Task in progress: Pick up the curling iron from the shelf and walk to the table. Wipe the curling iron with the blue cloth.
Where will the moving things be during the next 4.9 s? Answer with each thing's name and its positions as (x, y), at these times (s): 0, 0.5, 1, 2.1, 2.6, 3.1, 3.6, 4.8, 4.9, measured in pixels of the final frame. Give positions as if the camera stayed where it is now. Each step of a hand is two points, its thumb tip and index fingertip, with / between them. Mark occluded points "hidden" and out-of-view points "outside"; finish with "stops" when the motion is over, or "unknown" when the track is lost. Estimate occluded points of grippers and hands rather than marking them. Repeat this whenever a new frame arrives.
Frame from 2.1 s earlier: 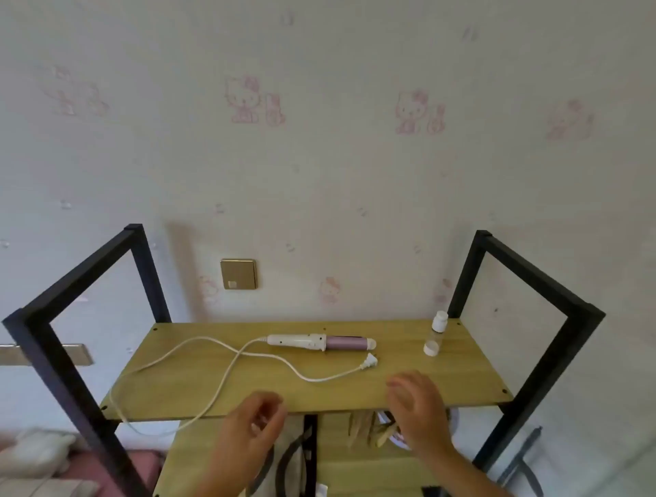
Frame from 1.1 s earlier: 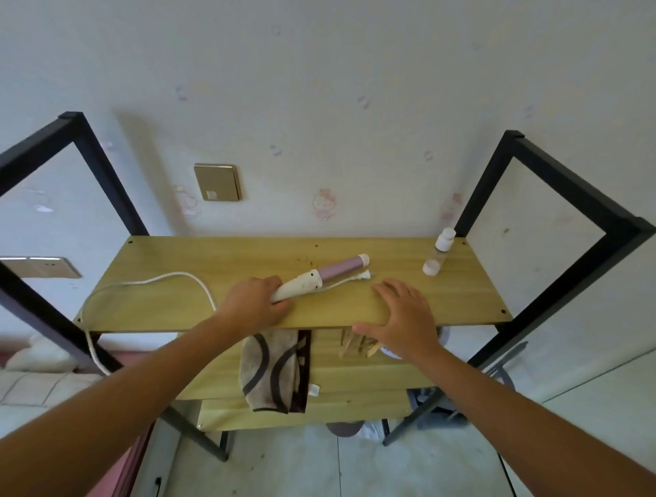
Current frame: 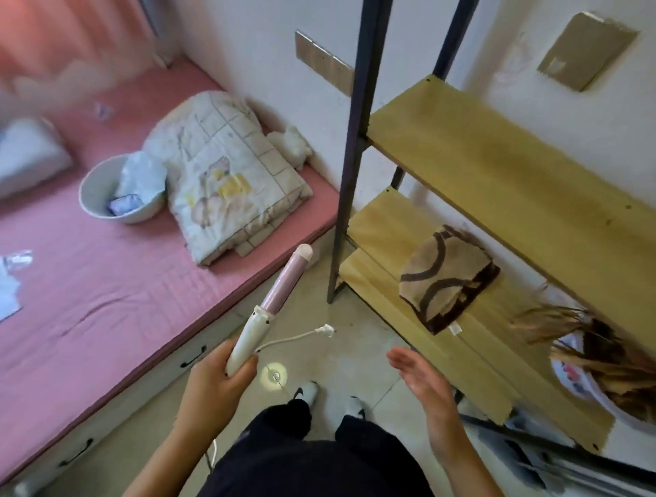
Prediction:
white and pink curling iron: (265, 313) (100, 459) outside hidden hidden hidden hidden hidden hidden
left hand: (254, 358)/(249, 366) outside outside unknown
right hand: (402, 372)/(389, 349) (297, 394)/(275, 382) outside outside unknown

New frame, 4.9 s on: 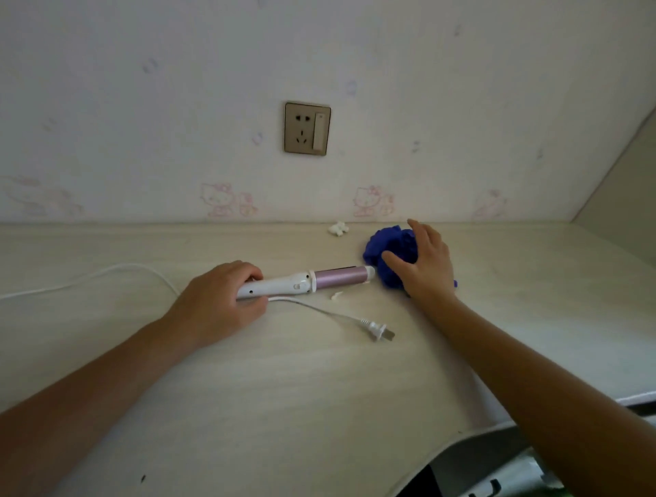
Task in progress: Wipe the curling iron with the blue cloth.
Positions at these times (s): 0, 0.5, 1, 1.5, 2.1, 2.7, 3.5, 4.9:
white and pink curling iron: (310, 282) (305, 273) (255, 216) (247, 219) (247, 210) (249, 214) (253, 190) (237, 197)
blue cloth: (393, 254) (403, 250) (300, 223) (275, 232) (246, 269) (274, 237) (257, 238) (262, 246)
left hand: (264, 299)/(262, 285) (266, 286)/(252, 293) (238, 241)/(249, 253) (232, 232)/(241, 271) (244, 237)/(252, 250) (237, 230)/(245, 259) (234, 224)/(254, 230) (222, 204)/(244, 202)
right hand: (389, 254)/(407, 225) (406, 244)/(410, 221) (297, 214)/(307, 177) (271, 229)/(270, 196) (252, 274)/(234, 245) (275, 225)/(268, 200) (262, 228)/(255, 199) (262, 228)/(261, 207)

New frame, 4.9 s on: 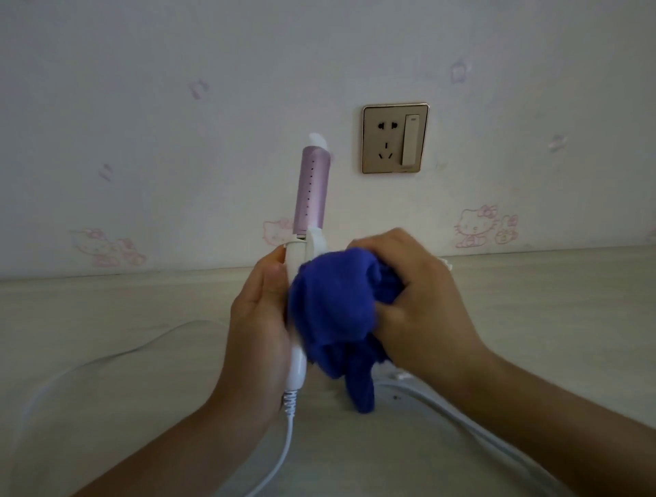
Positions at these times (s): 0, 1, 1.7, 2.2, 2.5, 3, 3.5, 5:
white and pink curling iron: (304, 248) (309, 263) (284, 261) (290, 268) (281, 279) (282, 268) (284, 277) (295, 270)
blue cloth: (340, 313) (365, 289) (303, 384) (321, 339) (302, 360) (302, 352) (306, 352) (337, 320)
left hand: (284, 261)/(314, 253) (283, 266)/(321, 308) (266, 233)/(299, 270) (276, 255)/(323, 277) (255, 256)/(330, 287) (264, 245)/(333, 278) (262, 249)/(309, 296) (285, 253)/(323, 272)
right hand: (341, 295)/(340, 266) (364, 264)/(362, 240) (309, 380)/(283, 341) (322, 325)/(307, 295) (308, 363)/(287, 321) (310, 360)/(288, 318) (311, 368)/(289, 327) (337, 293)/(333, 267)

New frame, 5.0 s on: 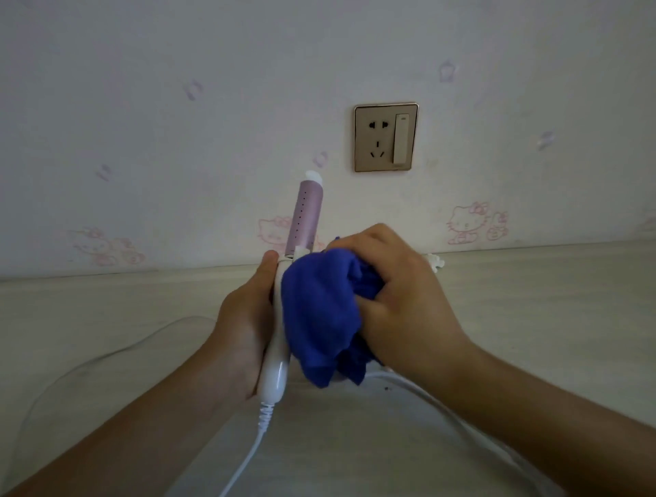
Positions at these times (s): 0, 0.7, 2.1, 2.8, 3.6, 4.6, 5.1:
white and pink curling iron: (289, 266) (327, 318) (318, 303) (315, 268) (316, 270) (312, 283) (317, 277)
blue cloth: (327, 313) (375, 267) (363, 280) (355, 213) (366, 228) (357, 258) (380, 240)
left hand: (278, 250)/(316, 268) (352, 336)/(335, 324) (362, 321)/(343, 296) (321, 256)/(340, 267) (289, 246)/(346, 309) (302, 256)/(342, 290) (296, 262)/(329, 273)
right hand: (327, 287)/(323, 262) (379, 267)/(378, 232) (368, 271)/(356, 240) (360, 202)/(350, 171) (366, 223)/(355, 192) (364, 228)/(351, 204) (384, 209)/(376, 188)

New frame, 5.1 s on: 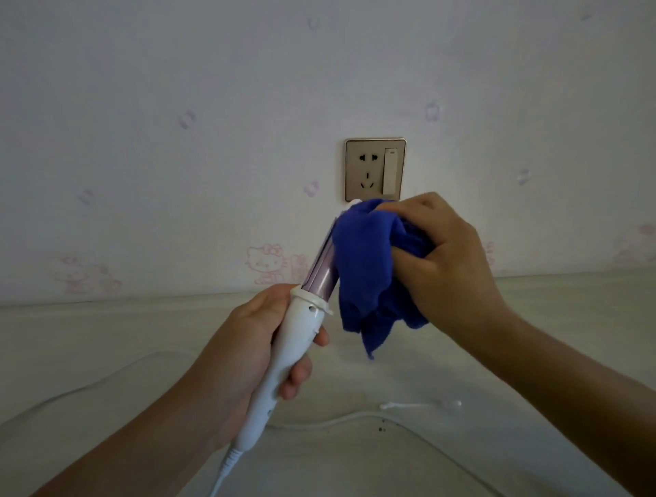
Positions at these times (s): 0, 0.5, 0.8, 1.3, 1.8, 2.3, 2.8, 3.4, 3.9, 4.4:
white and pink curling iron: (308, 307) (308, 312) (299, 309) (310, 316) (301, 331) (294, 336) (297, 314) (310, 312) (321, 314) (323, 315)
blue cloth: (373, 271) (377, 261) (363, 277) (366, 279) (341, 303) (330, 314) (350, 299) (395, 271) (406, 262) (391, 267)
left hand: (286, 292)/(320, 304) (327, 346)/(318, 302) (319, 341)/(302, 284) (319, 331)/(328, 339) (309, 315)/(322, 338) (305, 322)/(323, 334) (287, 303)/(316, 337) (334, 334)/(318, 335) (302, 306)/(331, 354) (308, 321)/(332, 346)
right hand: (376, 239)/(369, 219) (378, 242)/(371, 216) (370, 242)/(362, 217) (366, 262)/(356, 239) (343, 296)/(329, 263) (333, 301)/(319, 272) (359, 269)/(346, 245) (397, 229)/(397, 211) (419, 215)/(407, 199) (381, 240)/(370, 212)

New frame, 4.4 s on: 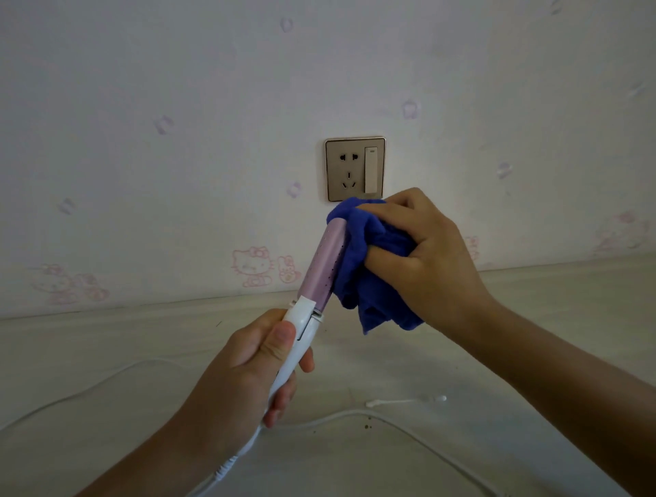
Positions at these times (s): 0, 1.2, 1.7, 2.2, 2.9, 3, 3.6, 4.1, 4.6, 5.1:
white and pink curling iron: (303, 317) (299, 316) (288, 309) (289, 308) (292, 321) (288, 310) (291, 319) (265, 290) (288, 307) (287, 304)
blue cloth: (369, 266) (374, 286) (352, 316) (349, 308) (364, 293) (353, 308) (367, 284) (334, 311) (360, 301) (349, 328)
left hand: (288, 323)/(313, 347) (290, 313)/(303, 348) (284, 320)/(299, 336) (285, 315)/(297, 335) (287, 330)/(302, 343) (283, 321)/(297, 331) (283, 328)/(299, 344) (256, 297)/(274, 321) (282, 317)/(298, 326) (292, 322)/(296, 329)
right hand: (359, 240)/(346, 212) (360, 242)/(356, 233) (336, 279)/(339, 282) (333, 273)/(333, 271) (347, 259)/(351, 263) (336, 271)/(340, 274) (353, 248)/(360, 255) (325, 267)/(315, 257) (348, 246)/(342, 242) (326, 277)/(326, 271)

